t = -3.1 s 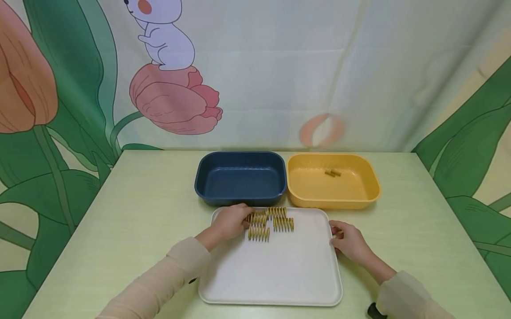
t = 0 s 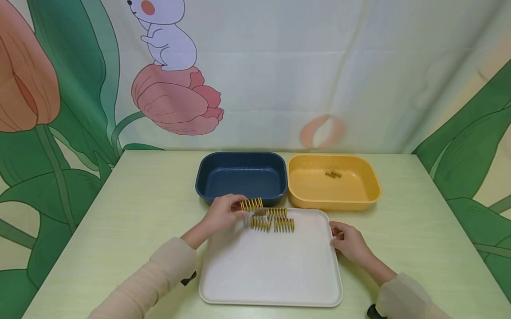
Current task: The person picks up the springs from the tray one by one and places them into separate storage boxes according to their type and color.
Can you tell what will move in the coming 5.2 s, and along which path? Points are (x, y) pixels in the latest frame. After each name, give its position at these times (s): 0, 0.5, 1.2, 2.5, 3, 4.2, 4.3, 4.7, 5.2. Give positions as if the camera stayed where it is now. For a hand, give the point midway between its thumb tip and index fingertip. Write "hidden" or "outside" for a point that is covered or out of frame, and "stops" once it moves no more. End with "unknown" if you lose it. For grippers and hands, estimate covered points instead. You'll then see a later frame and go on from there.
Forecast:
large yellow coil spring: (252, 205) (252, 199) (252, 192) (255, 186) (255, 185) (255, 182) (255, 181) stops
left hand: (242, 202) (243, 197) (244, 191) (247, 185) (247, 184) (247, 182) stops

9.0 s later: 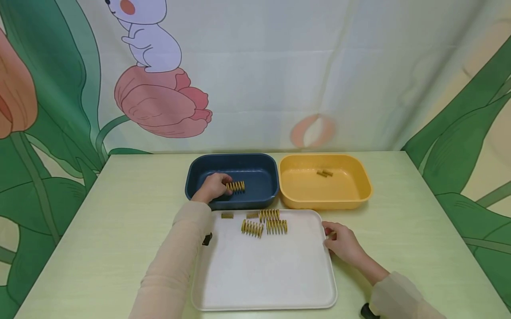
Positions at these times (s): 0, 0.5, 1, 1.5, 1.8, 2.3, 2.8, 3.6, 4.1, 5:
large yellow coil spring: (236, 186) (237, 200) stops
left hand: (229, 183) (229, 179) (229, 179) (230, 181) (231, 182) (234, 185) (237, 189) (243, 195) (245, 203) (252, 211)

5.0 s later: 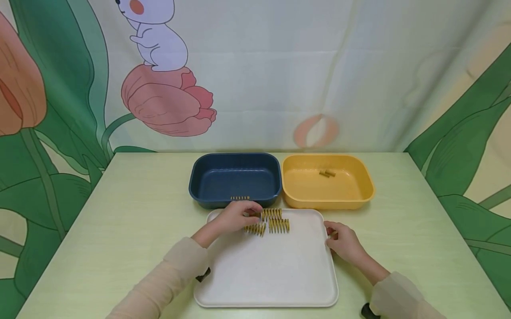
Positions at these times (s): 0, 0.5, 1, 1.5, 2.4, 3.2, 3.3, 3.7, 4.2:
left hand: (255, 210) (258, 209) (260, 209) (264, 212) (266, 217) (265, 216) (265, 216) (265, 213) (263, 212)

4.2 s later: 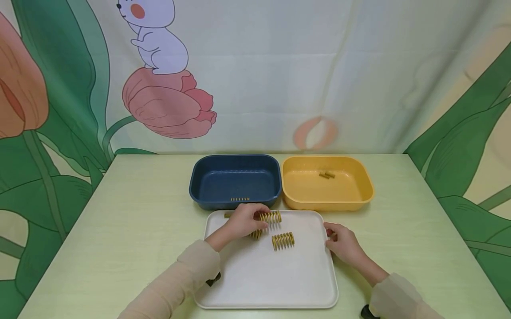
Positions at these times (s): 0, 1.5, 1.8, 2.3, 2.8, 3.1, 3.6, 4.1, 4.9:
large yellow coil spring: (270, 217) (269, 205) (268, 202) (265, 198) (261, 194) (259, 193) (256, 188) (255, 187) (252, 185)
left hand: (263, 213) (262, 202) (260, 199) (258, 195) (254, 192) (252, 190) (250, 187) (249, 185) (247, 184)

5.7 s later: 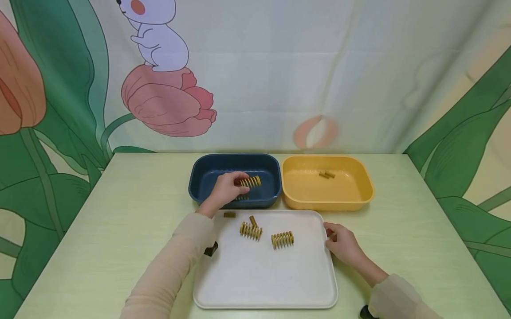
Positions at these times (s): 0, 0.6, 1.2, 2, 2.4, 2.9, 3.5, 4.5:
large yellow coil spring: (250, 182) (248, 181) (246, 181) (242, 180) (242, 180) (240, 183) (239, 185) (238, 187)
left hand: (245, 181) (243, 180) (241, 179) (237, 178) (237, 178) (236, 180) (234, 182) (235, 184)

